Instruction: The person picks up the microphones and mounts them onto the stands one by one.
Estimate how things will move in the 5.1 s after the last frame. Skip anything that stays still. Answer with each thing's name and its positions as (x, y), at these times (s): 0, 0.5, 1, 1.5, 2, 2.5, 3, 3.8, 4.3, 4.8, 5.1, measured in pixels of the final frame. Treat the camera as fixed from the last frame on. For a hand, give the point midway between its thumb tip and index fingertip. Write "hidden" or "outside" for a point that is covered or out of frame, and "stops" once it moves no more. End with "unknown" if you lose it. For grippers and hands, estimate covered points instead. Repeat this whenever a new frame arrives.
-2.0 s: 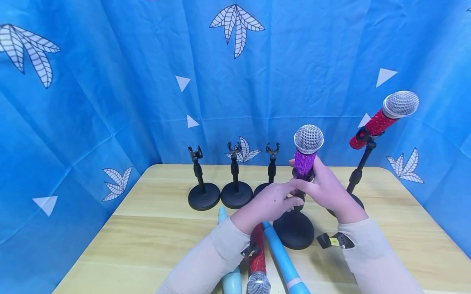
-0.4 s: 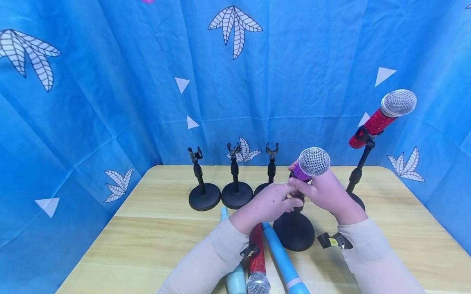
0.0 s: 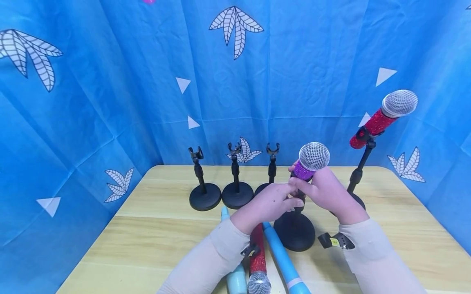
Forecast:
right hand: (287, 175) (291, 175) (299, 219) (292, 232) (293, 234) (293, 233) (293, 233) (294, 235) stops

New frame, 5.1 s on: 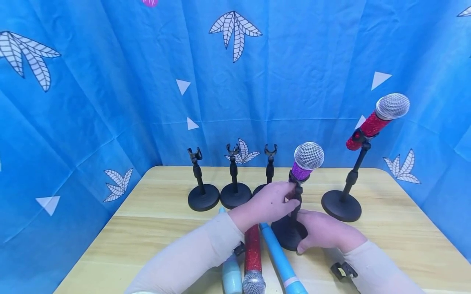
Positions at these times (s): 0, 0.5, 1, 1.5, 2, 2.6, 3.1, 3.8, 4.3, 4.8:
purple glitter microphone: (305, 163) (307, 163) (304, 163) (305, 163) (305, 163) (305, 158) (309, 144) (312, 137) stops
left hand: (296, 201) (295, 202) (296, 202) (296, 199) (298, 195) (297, 194) (300, 181) (302, 176) stops
right hand: (291, 236) (290, 234) (289, 234) (289, 232) (291, 208) (291, 200) (292, 204) (293, 205) (295, 203) (293, 200)

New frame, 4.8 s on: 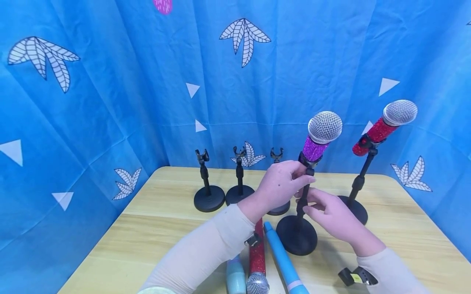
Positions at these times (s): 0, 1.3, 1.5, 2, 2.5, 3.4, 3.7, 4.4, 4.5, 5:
left hand: (308, 180) (308, 180) (308, 179) (308, 179) (308, 180) (307, 180) (307, 180) (306, 182) (304, 186) (290, 239)
right hand: (299, 203) (298, 204) (300, 207) (298, 208) (299, 207) (299, 208) (299, 208) (300, 213) (300, 216) (298, 244)

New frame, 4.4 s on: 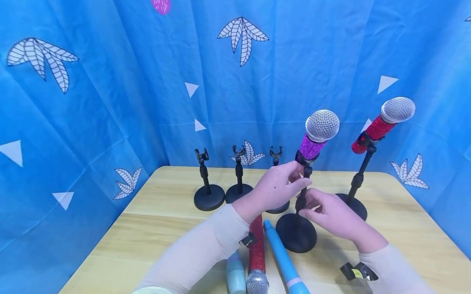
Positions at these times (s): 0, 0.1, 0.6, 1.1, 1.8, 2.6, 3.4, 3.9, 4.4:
purple glitter microphone: (315, 140) (315, 141) (314, 142) (314, 141) (329, 126) (329, 120) stops
black microphone stand: (299, 212) (300, 211) (300, 210) (299, 206) (311, 190) (310, 183) stops
blue toy microphone with pink band: (284, 264) (284, 264) (284, 264) (284, 264) (284, 264) (284, 264) (284, 264) (310, 254) (295, 256)
left hand: (305, 180) (302, 185) (289, 237) (290, 246) (302, 226) unknown
right hand: (299, 211) (299, 214) (298, 242) (299, 243) (309, 222) (312, 214) (309, 216) (294, 226) (290, 242)

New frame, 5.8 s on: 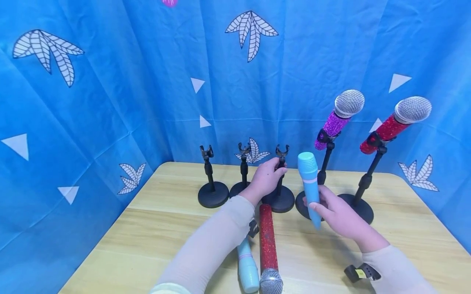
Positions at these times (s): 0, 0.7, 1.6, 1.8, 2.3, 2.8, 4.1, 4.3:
blue toy microphone with pink band: (311, 186) (316, 183) (303, 153) (297, 147) (287, 145) (283, 148) (283, 162) (283, 160)
black microphone stand: (280, 183) (279, 192) (277, 209) stops
left hand: (283, 168) (284, 178) (282, 196) stops
right hand: (307, 196) (310, 191) (294, 162) (289, 156) (281, 152) (273, 163) (270, 169) (271, 170)

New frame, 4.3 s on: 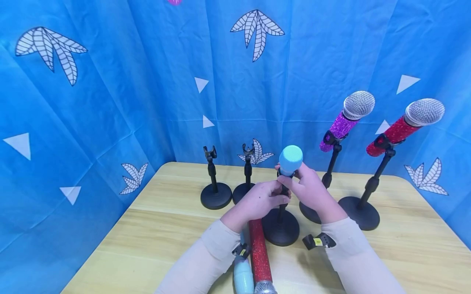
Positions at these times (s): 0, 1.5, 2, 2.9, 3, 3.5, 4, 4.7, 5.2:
right hand: (276, 171) (284, 207) (281, 231) stops

